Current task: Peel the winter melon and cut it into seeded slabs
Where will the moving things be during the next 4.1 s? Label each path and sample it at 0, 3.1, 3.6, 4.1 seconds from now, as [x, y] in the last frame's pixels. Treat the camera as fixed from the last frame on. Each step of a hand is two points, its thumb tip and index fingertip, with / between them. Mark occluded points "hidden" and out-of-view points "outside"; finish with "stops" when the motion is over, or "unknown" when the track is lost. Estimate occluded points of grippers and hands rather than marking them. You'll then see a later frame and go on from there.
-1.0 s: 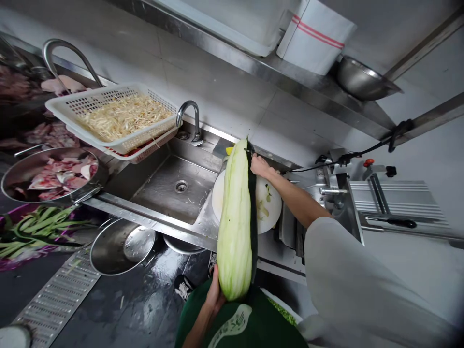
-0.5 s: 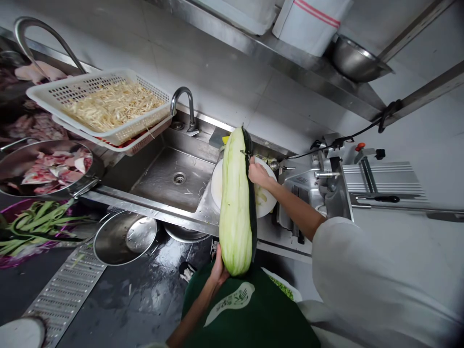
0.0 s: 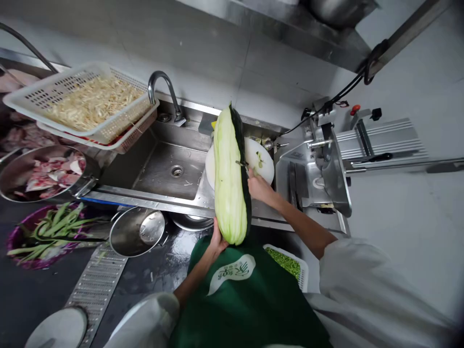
large winter melon: [232, 178] [222, 175] [222, 175] [228, 175]
metal vegetable peeler: [244, 166] hidden hidden [271, 218]
left hand: [218, 218]/[232, 216] outside outside [217, 208]/[213, 200]
right hand: [249, 181]/[250, 170] [222, 285]/[218, 279] unknown

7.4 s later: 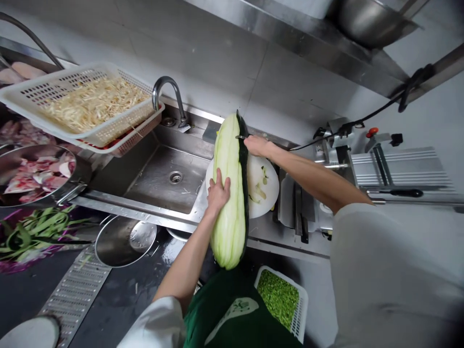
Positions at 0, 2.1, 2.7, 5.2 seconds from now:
large winter melon: [231, 191] [236, 183] [231, 190] [232, 189]
metal vegetable peeler: [243, 138] [213, 315] [266, 260] [255, 147]
left hand: [230, 178]/[218, 170] [241, 186]/[225, 164] [245, 158]/[239, 144] [138, 252]/[142, 253]
right hand: [251, 151]/[248, 150] [221, 333]/[216, 311] [266, 270]/[264, 267] [258, 154]/[259, 150]

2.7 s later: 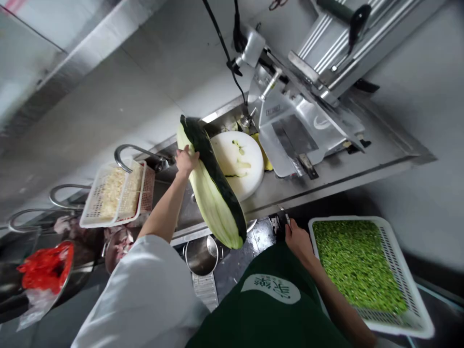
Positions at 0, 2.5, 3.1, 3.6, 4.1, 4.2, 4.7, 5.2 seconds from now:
large winter melon: [210, 184] [210, 183] [208, 182] [208, 182] [207, 181] [206, 181] [201, 177] [204, 173]
metal vegetable peeler: [285, 217] [195, 138] [195, 150] [196, 159] [207, 172] [211, 178] [231, 204] [241, 223]
left hand: [200, 151]/[190, 144] [182, 263]/[190, 262] [214, 227]/[227, 225] [214, 227]/[227, 224] [214, 226]/[225, 224] [213, 226]/[225, 222] [197, 205]/[200, 200] [224, 182]/[200, 167]
right hand: [287, 226]/[287, 224] [198, 141]/[202, 136] [203, 159]/[204, 150] [205, 167]/[205, 158] [216, 187]/[217, 172] [222, 193]/[222, 178] [242, 225]/[242, 207] [249, 251]/[250, 230]

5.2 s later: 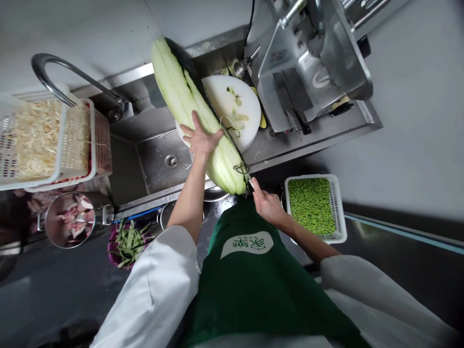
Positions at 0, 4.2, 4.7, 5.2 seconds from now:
large winter melon: [199, 118] [214, 149] [199, 157] [202, 155]
metal vegetable peeler: [244, 172] [174, 47] [184, 54] [194, 62]
right hand: [254, 195]/[252, 178] [152, 17]/[160, 30] unknown

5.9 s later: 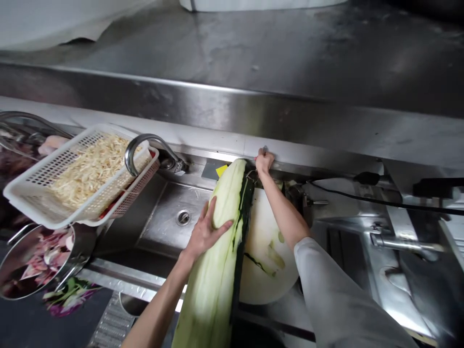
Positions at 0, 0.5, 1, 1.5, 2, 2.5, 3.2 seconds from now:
large winter melon: [218, 253] [219, 253] [219, 248] [214, 262] [221, 256] [224, 248] [212, 271]
metal vegetable peeler: [257, 172] [254, 170] [255, 172] [272, 191] [272, 194] [282, 202] [296, 215]
left hand: [231, 220]/[215, 197] [231, 216]/[216, 192] [244, 192]/[227, 172] [244, 206]/[235, 187] [261, 208]/[254, 185] stops
right hand: [262, 148]/[258, 155] [264, 142]/[260, 143] [265, 147]/[263, 148] [287, 167]/[285, 173] [291, 169]/[285, 174] [287, 165]/[286, 168] [293, 212]/[295, 214]

